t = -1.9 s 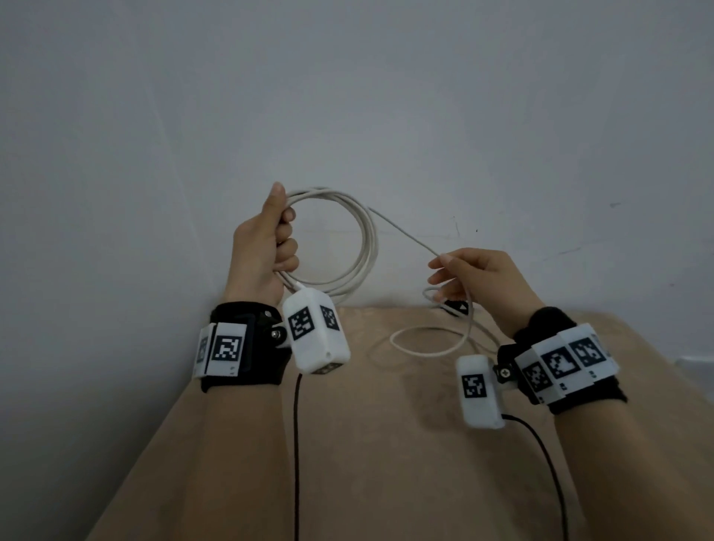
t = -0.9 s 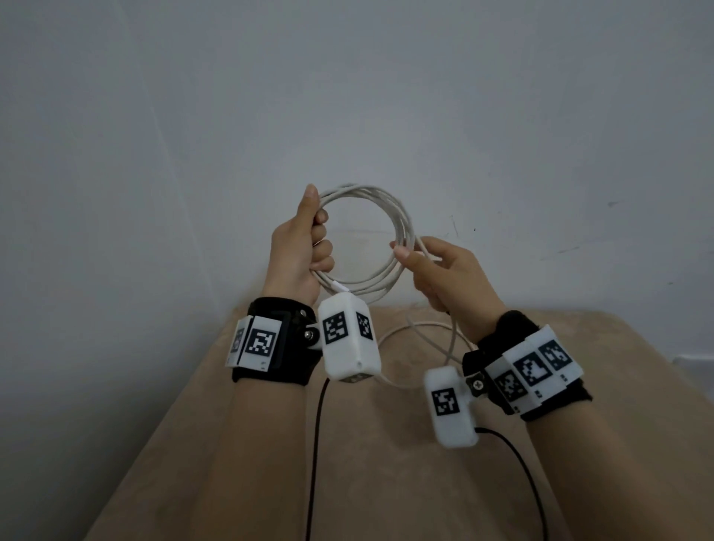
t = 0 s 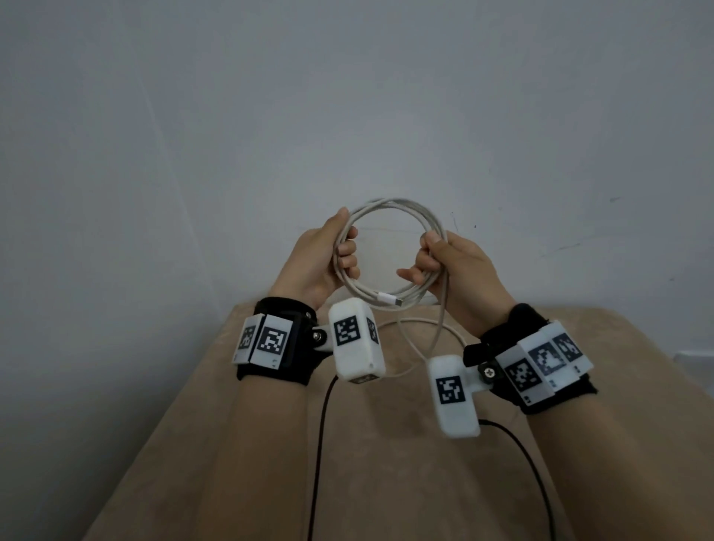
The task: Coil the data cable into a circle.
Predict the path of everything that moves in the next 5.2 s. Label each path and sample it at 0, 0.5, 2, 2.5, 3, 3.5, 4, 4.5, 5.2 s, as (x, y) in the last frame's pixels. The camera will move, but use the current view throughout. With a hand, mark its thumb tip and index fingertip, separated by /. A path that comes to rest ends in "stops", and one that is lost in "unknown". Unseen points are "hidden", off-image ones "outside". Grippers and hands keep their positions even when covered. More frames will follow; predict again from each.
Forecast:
white data cable: (389, 252) (387, 292) (346, 237) (346, 235) (362, 238) (368, 239) (370, 237) (375, 245) (379, 295)
left hand: (346, 207)/(354, 234) (397, 233)/(386, 257) (298, 185)/(304, 219) (294, 183)/(302, 218) (317, 184)/(319, 221) (318, 184)/(322, 220) (314, 186)/(321, 220) (324, 201)/(337, 231) (393, 243)/(379, 268)
right hand: (425, 233)/(422, 249) (408, 253)/(406, 270) (425, 246)/(413, 261) (448, 227)/(436, 245) (437, 235)/(417, 242) (437, 215)/(397, 245) (396, 240)/(399, 253) (411, 241)/(411, 259) (403, 268)/(408, 279)

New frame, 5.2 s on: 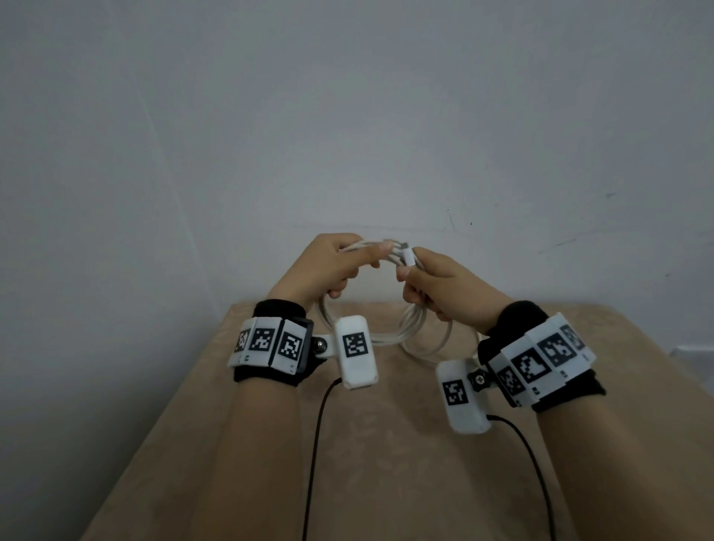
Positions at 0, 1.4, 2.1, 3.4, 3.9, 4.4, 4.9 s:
white data cable: (375, 292) (358, 240) (355, 237) (386, 248) (391, 272) (382, 274) (376, 270)
left hand: (389, 241)/(376, 266) (311, 178)/(315, 218) (299, 180)/(312, 219) (340, 202)/(361, 229) (350, 230)/(392, 253) (359, 206)/(344, 249) (353, 205)/(335, 244)
right hand: (399, 265)/(404, 276) (432, 217)/(407, 228) (407, 236)/(393, 257) (428, 221)/(429, 247) (427, 235)/(435, 261) (438, 225)/(433, 252) (472, 200)/(470, 233)

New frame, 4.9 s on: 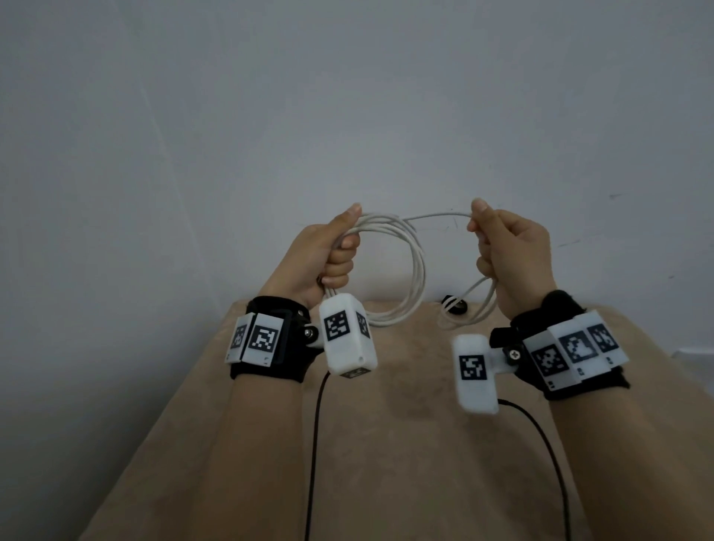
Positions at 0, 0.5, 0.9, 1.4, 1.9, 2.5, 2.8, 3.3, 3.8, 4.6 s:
white data cable: (379, 269) (393, 260) (394, 253) (404, 271) (399, 304) (393, 260) (380, 249) (384, 235) (394, 251) (393, 315)
left hand: (357, 203)/(338, 242) (362, 194)/(347, 235) (363, 199)/(347, 235) (390, 242)/(376, 260) (419, 231)/(395, 277) (368, 193)/(345, 236) (340, 189)/(329, 231) (327, 187)/(331, 230) (351, 203)/(358, 238) (415, 253)/(387, 284)
right hand: (477, 199)/(474, 232) (418, 226)/(410, 225) (430, 219)/(427, 236) (429, 227)/(427, 248) (402, 257)/(408, 278) (444, 219)/(422, 241) (435, 224)/(415, 235) (403, 235)/(402, 249) (422, 231)/(424, 250) (394, 280)/(397, 293)

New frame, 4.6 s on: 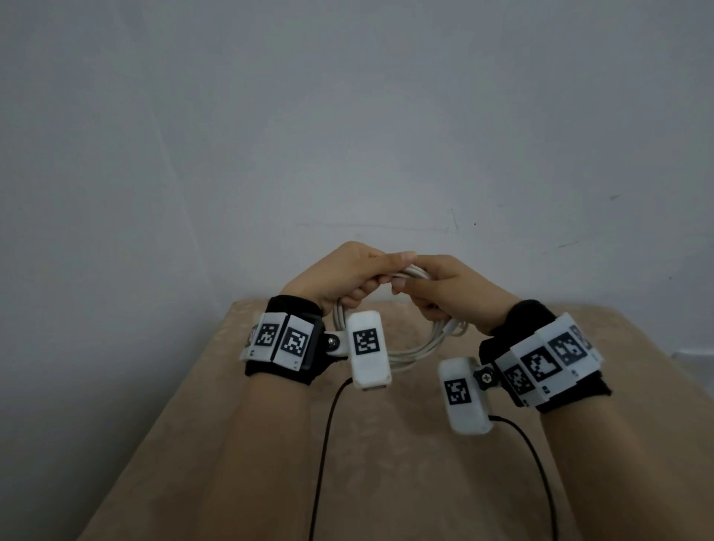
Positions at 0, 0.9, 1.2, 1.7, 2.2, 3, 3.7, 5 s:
white data cable: (393, 316) (326, 230) (336, 244) (373, 261) (373, 256) (395, 241) (404, 289) (386, 245)
left hand: (415, 253)/(387, 285) (272, 184)/(272, 222) (292, 186)/(286, 224) (343, 198)/(329, 234) (340, 196)/(328, 230) (352, 191)/(347, 229) (381, 217)/(388, 267) (347, 191)/(341, 232)
right hand: (394, 281)/(397, 293) (439, 242)/(438, 256) (441, 241)/(439, 247) (424, 245)/(414, 227) (440, 219)/(430, 221) (422, 238)/(428, 250) (417, 251)/(444, 272) (433, 226)/(434, 225)

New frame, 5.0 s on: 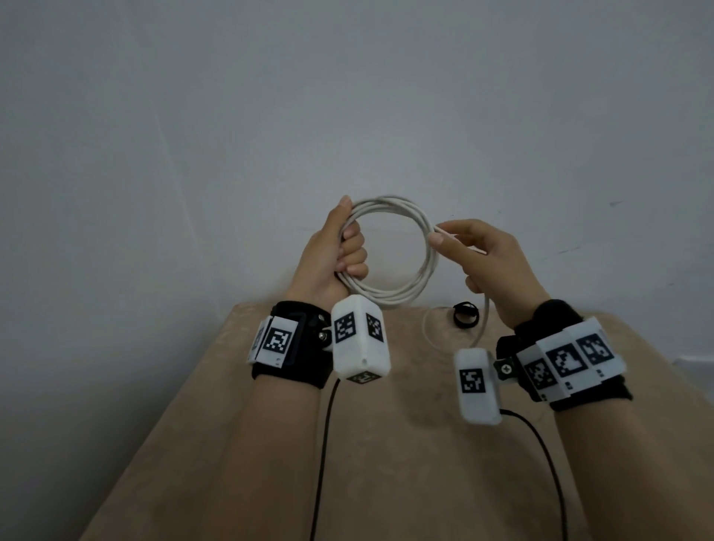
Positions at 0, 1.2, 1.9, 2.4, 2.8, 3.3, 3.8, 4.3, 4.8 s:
white data cable: (387, 250) (402, 300) (384, 264) (392, 238) (397, 241) (393, 294) (387, 311) (377, 262) (357, 234)
left hand: (348, 196)/(343, 237) (404, 263)/(392, 283) (362, 212)/(340, 245) (344, 186)/(336, 229) (350, 190)/(346, 233) (393, 263)/(388, 270) (407, 259)/(386, 283) (355, 205)/(337, 239) (307, 182)/(304, 224)
right hand: (434, 231)/(435, 230) (417, 266)/(422, 280) (446, 226)/(441, 231) (418, 229)/(419, 240) (425, 235)/(429, 241) (410, 267)/(419, 272) (399, 278)/(405, 290) (444, 225)/(437, 217) (460, 216)/(446, 219)

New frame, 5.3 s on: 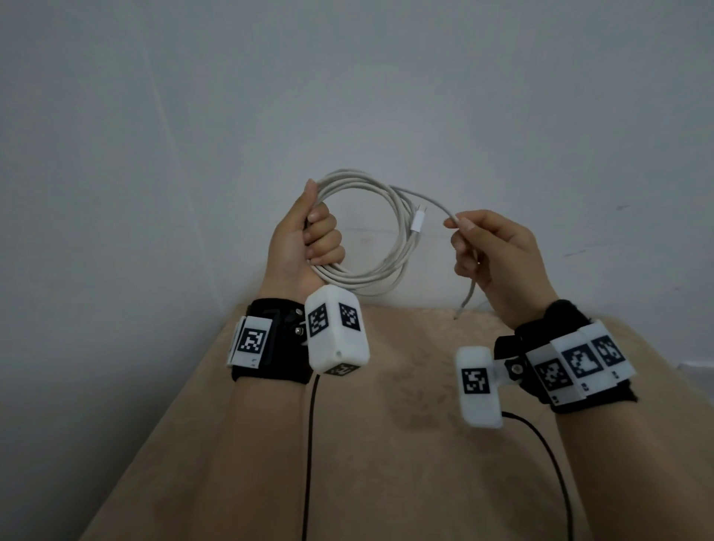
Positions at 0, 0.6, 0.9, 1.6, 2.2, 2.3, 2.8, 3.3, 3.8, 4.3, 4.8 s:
white data cable: (363, 231) (379, 228) (391, 232) (413, 302) (406, 318) (406, 315) (393, 278) (395, 258) (392, 244) (402, 240) (416, 250)
left hand: (309, 181)/(313, 222) (323, 181)/(329, 220) (338, 186)/(342, 225) (410, 264)/(393, 280) (427, 257)/(396, 283) (426, 250)/(392, 276) (377, 215)/(354, 250) (358, 195)/(347, 239) (344, 188)/(342, 234) (352, 193)/(355, 234) (375, 208)/(373, 243)
right hand: (462, 221)/(447, 229) (430, 217)/(415, 231) (410, 245)/(420, 241) (416, 271)/(433, 280) (404, 280)/(405, 289) (402, 279)/(409, 287) (465, 216)/(449, 234) (438, 220)/(425, 235) (463, 202)/(412, 231) (448, 209)/(425, 213) (442, 227)/(437, 231)

